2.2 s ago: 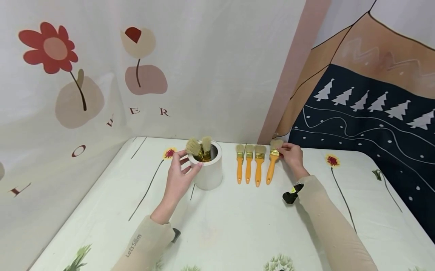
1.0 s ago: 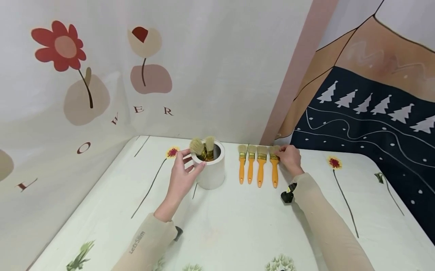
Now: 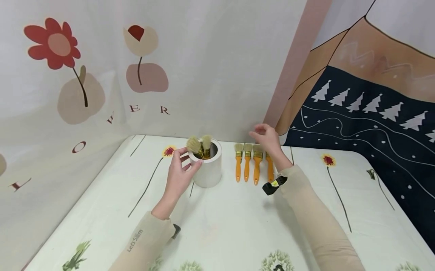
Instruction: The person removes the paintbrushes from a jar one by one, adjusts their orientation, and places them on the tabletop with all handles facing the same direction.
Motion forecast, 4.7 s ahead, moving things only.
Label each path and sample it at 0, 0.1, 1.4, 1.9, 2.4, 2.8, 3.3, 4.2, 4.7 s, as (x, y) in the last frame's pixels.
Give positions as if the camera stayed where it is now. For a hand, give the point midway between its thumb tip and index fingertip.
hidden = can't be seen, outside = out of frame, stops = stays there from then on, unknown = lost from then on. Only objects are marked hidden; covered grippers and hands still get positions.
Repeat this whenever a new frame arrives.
narrow orange-handled paintbrush: (207, 149) (207, 149) (207, 149) (206, 149) (208, 149) (209, 149) (208, 147) (214, 137) (220, 132)
right hand: (247, 130) (245, 129) (207, 132) (201, 137) (200, 140) (200, 137) (204, 127) (214, 112) (224, 105)

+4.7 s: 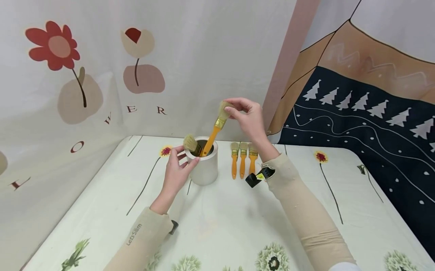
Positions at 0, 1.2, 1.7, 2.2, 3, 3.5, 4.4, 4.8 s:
narrow orange-handled paintbrush: (215, 130) (239, 124) (251, 126) (260, 132) (278, 144) (278, 152) (277, 160) (277, 160)
right hand: (219, 105) (247, 100) (261, 103) (269, 109) (278, 119) (276, 130) (274, 144) (274, 145)

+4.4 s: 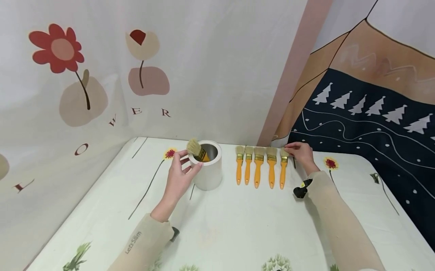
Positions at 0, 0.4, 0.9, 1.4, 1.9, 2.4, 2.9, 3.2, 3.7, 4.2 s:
right hand: (281, 148) (281, 149) (283, 148) (285, 148) (286, 148) (282, 148) (278, 151) (276, 152) (271, 156) (268, 158)

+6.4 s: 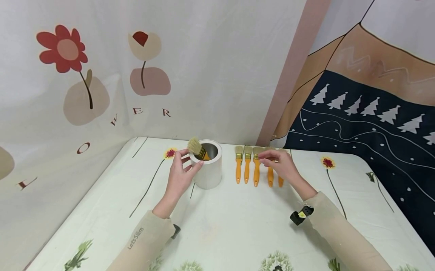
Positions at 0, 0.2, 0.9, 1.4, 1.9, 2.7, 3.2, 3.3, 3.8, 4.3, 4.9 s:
right hand: (254, 158) (254, 157) (247, 151) (236, 145) (214, 142) (194, 141) (188, 142) stops

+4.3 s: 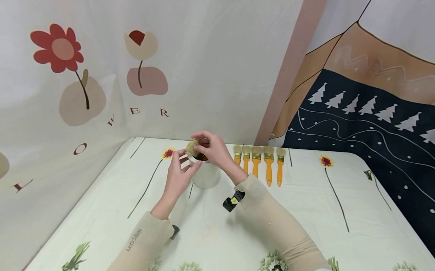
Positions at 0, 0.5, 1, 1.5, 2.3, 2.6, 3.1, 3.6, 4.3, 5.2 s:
wide orange-handled paintbrush: (198, 154) (199, 154) (199, 154) (199, 154) (200, 153) (200, 153) (200, 153) (200, 151) (204, 142) (242, 120)
right hand: (186, 143) (187, 143) (188, 144) (189, 143) (190, 139) (190, 138) (191, 137) (193, 133) (201, 119) (253, 93)

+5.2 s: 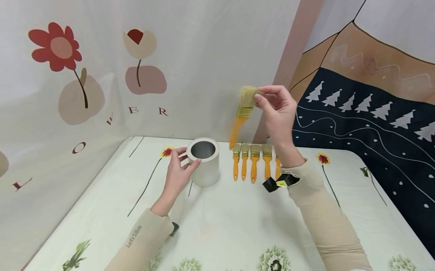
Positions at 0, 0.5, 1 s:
wide orange-handled paintbrush: (241, 118) (279, 125) (292, 142)
right hand: (252, 91) (287, 99) (295, 117)

